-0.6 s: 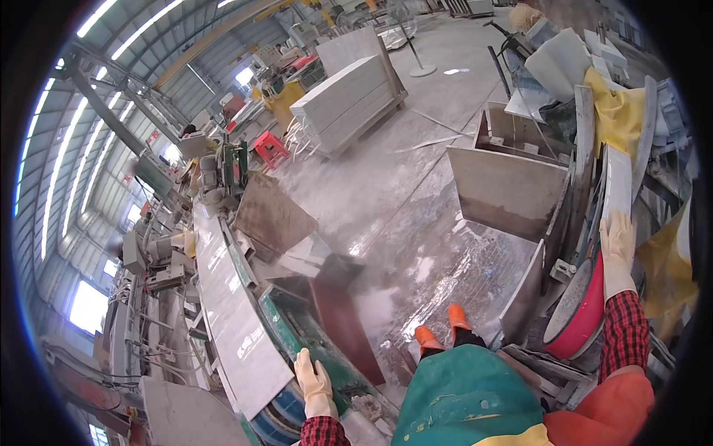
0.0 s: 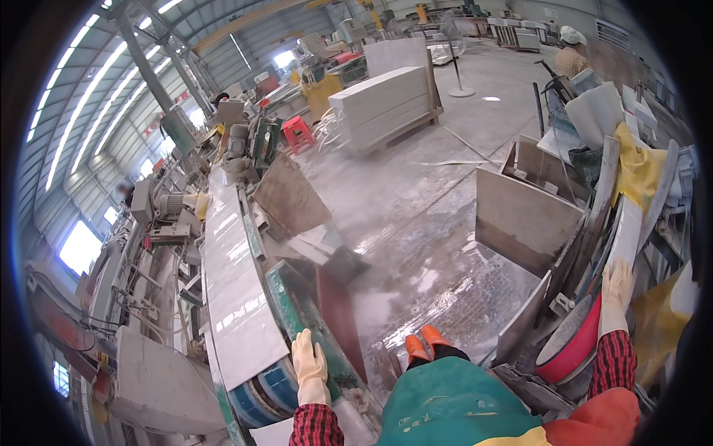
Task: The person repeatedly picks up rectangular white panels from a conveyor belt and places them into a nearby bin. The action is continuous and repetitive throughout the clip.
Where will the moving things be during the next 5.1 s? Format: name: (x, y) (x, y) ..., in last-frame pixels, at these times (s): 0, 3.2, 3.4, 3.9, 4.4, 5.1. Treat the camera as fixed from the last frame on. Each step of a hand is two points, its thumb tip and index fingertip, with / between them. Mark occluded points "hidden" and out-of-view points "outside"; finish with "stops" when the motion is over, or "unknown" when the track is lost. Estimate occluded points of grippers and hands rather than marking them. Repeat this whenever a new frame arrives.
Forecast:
white rectangular stone panel: (626, 240) hidden (538, 205) (277, 342) (261, 375) (259, 372)
left hand: (316, 345)/(307, 331) (316, 340)/(305, 329) (329, 331)/(319, 319) (297, 345)/(293, 334) (262, 386)/(256, 382) (259, 377)/(258, 377)
right hand: (611, 267)/(621, 259) (599, 239)/(596, 226) (547, 242)/(541, 222) (332, 343)/(304, 335) (379, 307)/(365, 286) (518, 285)/(519, 271)

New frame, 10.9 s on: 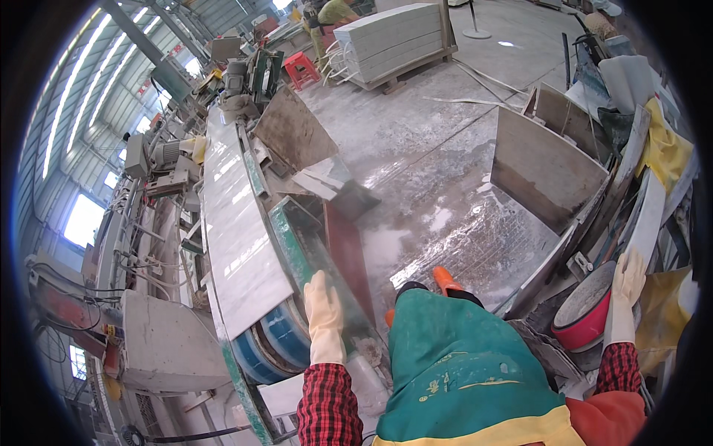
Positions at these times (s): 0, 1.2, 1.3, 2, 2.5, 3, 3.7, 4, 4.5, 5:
white rectangular stone panel: (644, 229) (642, 213) (603, 177) (257, 317) (267, 328) (267, 324) (264, 325) (263, 315) stops
left hand: (332, 290)/(322, 273) (322, 284)/(319, 273) (315, 272)/(315, 263) (267, 325)/(264, 319) (272, 334)/(264, 333) (264, 327)/(262, 322) (254, 329)/(263, 330) (255, 324)/(249, 321) (323, 297)/(311, 280) (326, 297)/(314, 281)
right hand: (625, 258)/(636, 248) (647, 197)/(645, 192) (604, 188)/(604, 177) (315, 304)/(286, 296) (490, 217)/(486, 198) (546, 246)/(547, 228) (631, 222)/(642, 212) (632, 222)/(638, 223) (636, 218)/(640, 222) (637, 217)/(640, 223)

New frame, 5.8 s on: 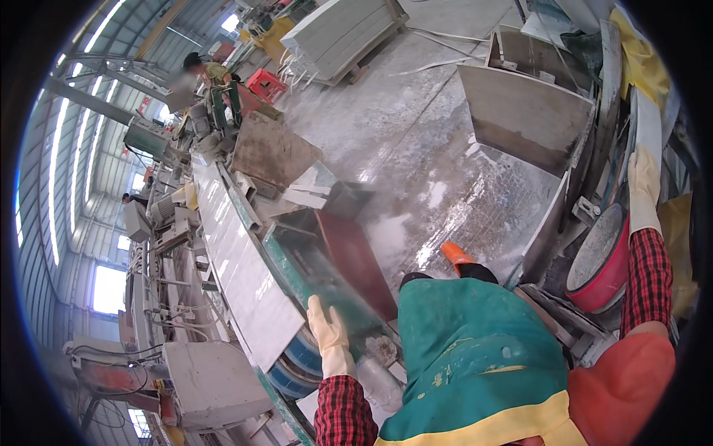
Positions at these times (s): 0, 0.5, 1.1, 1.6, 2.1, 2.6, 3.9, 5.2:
white rectangular stone panel: (647, 140) (647, 140) (647, 140) (647, 140) (647, 140) (647, 140) (305, 290) (292, 339)
left hand: (331, 309)/(315, 297) (331, 308)/(316, 296) (334, 308)/(317, 295) (333, 307)/(316, 295) (334, 307)/(317, 295) (333, 307)/(316, 295) (317, 304)/(321, 285) (292, 349)/(289, 348)
right hand: (638, 153)/(642, 145) (638, 158)/(642, 148) (637, 163)/(641, 154) (635, 169)/(640, 158) (633, 174)/(639, 162) (631, 185)/(644, 168) (386, 280)/(346, 274) (507, 217)/(501, 198)

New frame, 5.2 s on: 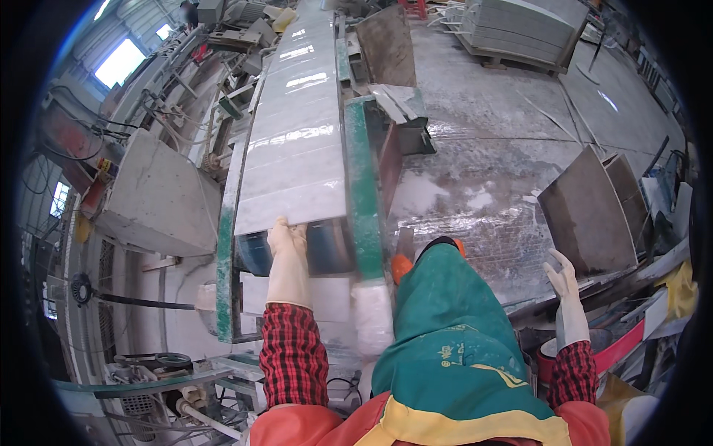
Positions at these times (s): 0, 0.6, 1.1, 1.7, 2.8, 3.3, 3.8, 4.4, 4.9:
white rectangular stone panel: (291, 207) (292, 206) (290, 205) (285, 203) (292, 190) stops
left hand: (283, 217)/(277, 213) (284, 213)/(279, 210) (280, 210)/(279, 207) (273, 209)/(279, 214) (374, 206)/(370, 185) (375, 210)/(368, 187) (367, 211)/(363, 187) (378, 210)/(374, 186) (384, 208)/(379, 188)
right hand: (548, 267)/(552, 251) (540, 267)/(545, 250) (554, 274)/(560, 256) (556, 292)/(562, 278) (636, 314)/(637, 317) (634, 318)/(640, 323) (632, 319)/(637, 323) (629, 321)/(632, 329) (629, 322)/(634, 328)

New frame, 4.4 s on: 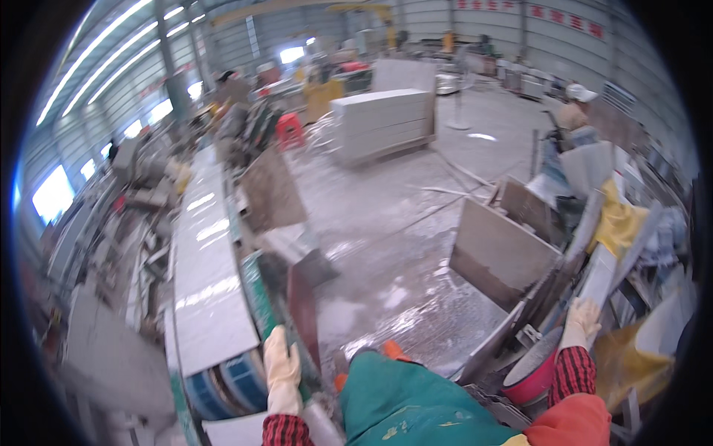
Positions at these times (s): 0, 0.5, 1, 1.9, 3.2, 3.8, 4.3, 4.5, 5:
white rectangular stone panel: (595, 284) (595, 284) (595, 284) (592, 282) (225, 365) stops
left hand: (292, 347)/(281, 329) (294, 345)/(284, 330) (296, 345)/(284, 329) (295, 343)/(284, 329) (223, 376)/(225, 371) (222, 370)/(230, 376) (223, 374)/(229, 375) (225, 382)/(222, 379) (296, 349)/(286, 331)
right hand: (578, 301)/(588, 302) (578, 302)/(589, 300) (576, 310)/(589, 301) (583, 264)/(582, 258) (468, 319)/(467, 301) (464, 335)/(463, 320) (512, 309)/(514, 295) (568, 290)/(577, 277) (590, 293)/(593, 301)

